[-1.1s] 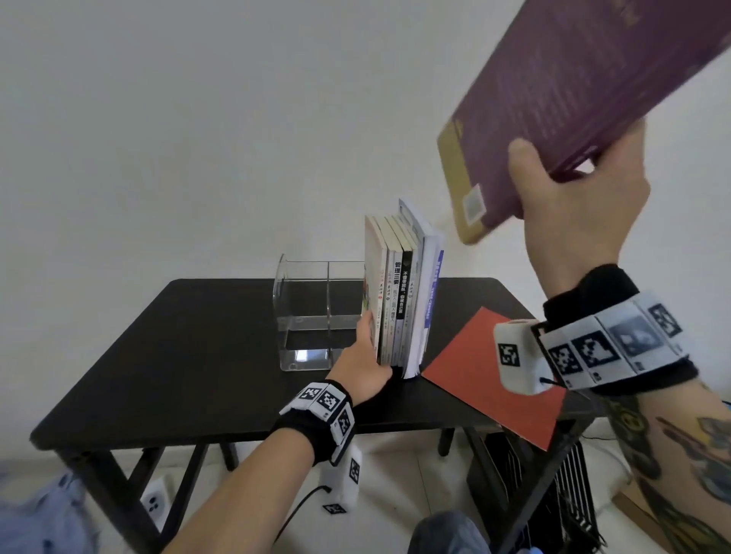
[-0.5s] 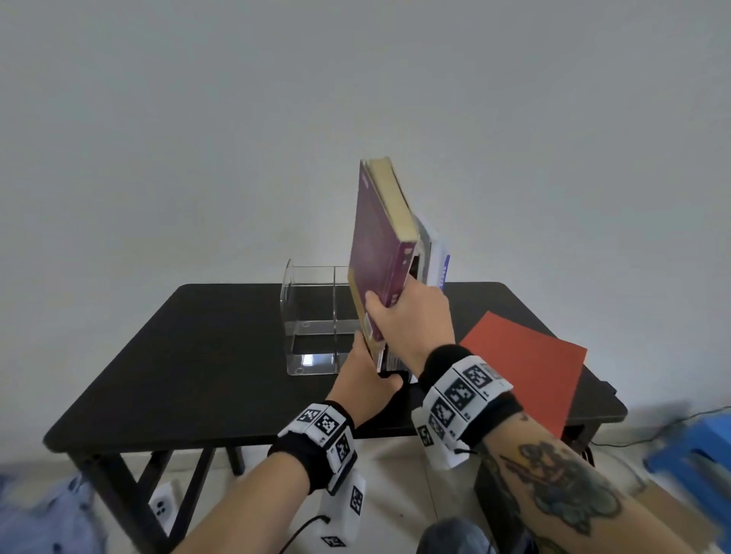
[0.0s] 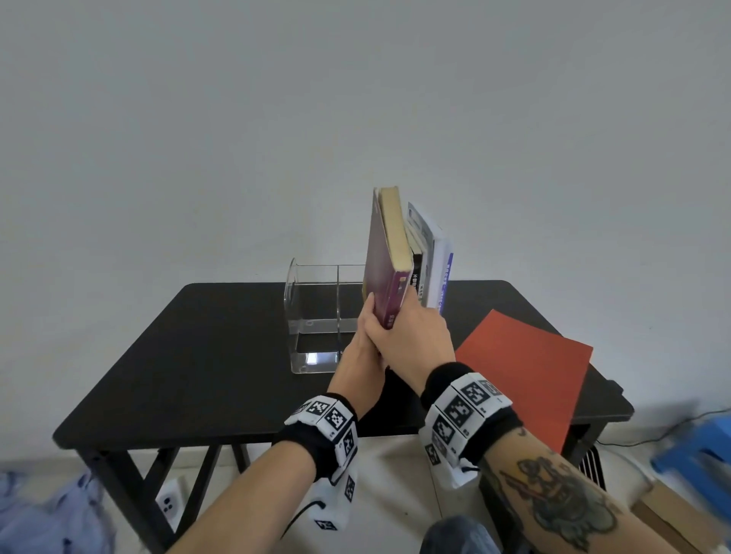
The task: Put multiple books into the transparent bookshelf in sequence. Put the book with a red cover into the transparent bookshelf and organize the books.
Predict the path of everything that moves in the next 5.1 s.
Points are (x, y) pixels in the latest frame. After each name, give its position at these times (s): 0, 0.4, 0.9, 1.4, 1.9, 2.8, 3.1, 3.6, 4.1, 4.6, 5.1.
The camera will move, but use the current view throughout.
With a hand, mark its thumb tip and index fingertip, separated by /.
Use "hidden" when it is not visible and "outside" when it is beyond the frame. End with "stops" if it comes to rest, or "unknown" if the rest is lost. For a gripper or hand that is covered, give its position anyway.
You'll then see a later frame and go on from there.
purple book: (388, 260) (382, 273) (376, 285) (376, 288) (375, 287) (377, 288) (378, 331) (381, 347) (378, 295) stops
thin red book: (528, 371) (528, 371) (528, 371) (510, 369) (522, 372) (604, 120) (444, 140) (366, 240) (363, 253) (366, 257) (363, 268)
left hand: (390, 346)/(375, 304) (396, 349)/(366, 296) (384, 359)/(363, 301) (385, 360)/(363, 301) (385, 361)/(364, 303) (385, 361)/(363, 303) (384, 360)/(364, 310) (387, 363)/(363, 318) (382, 369)/(377, 331) (396, 357)/(376, 308) (387, 364)/(368, 324)
right hand: (369, 297)/(387, 304) (367, 320)/(386, 314) (412, 328)/(416, 333) (502, 363)/(531, 361) (520, 383)/(584, 379) (607, 171)/(604, 175) (432, 210)/(433, 227) (375, 267)/(380, 266) (368, 303)/(377, 301) (363, 312)/(379, 313) (379, 288)/(384, 278)

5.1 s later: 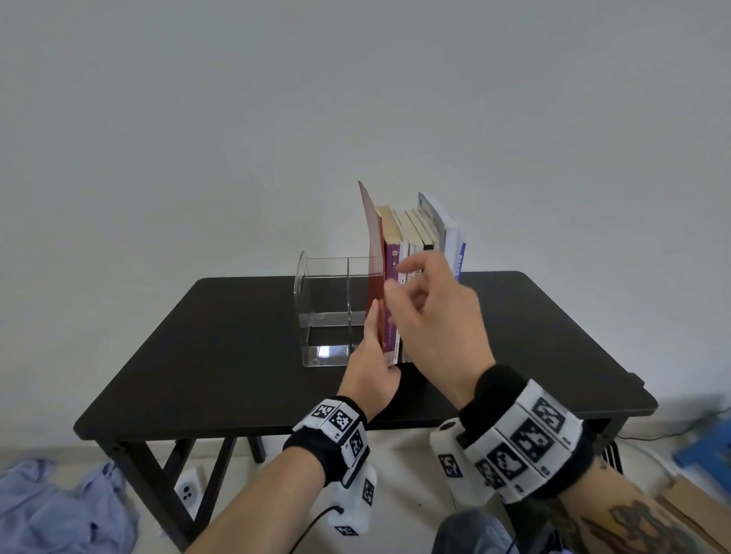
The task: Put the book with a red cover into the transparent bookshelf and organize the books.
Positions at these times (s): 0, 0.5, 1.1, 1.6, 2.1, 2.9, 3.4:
purple book: (391, 274) (391, 274) (391, 274) (391, 274) (391, 274) (328, 268) (272, 255)
thin red book: (373, 260) hidden hidden (346, 281) (346, 281) (302, 270) (251, 258)
transparent bookshelf: (335, 311) (335, 311) (335, 311) (335, 311) (335, 311) (281, 303) (231, 287)
row of white and grey books: (434, 240) (434, 240) (434, 240) (434, 240) (434, 240) (367, 271) (306, 255)

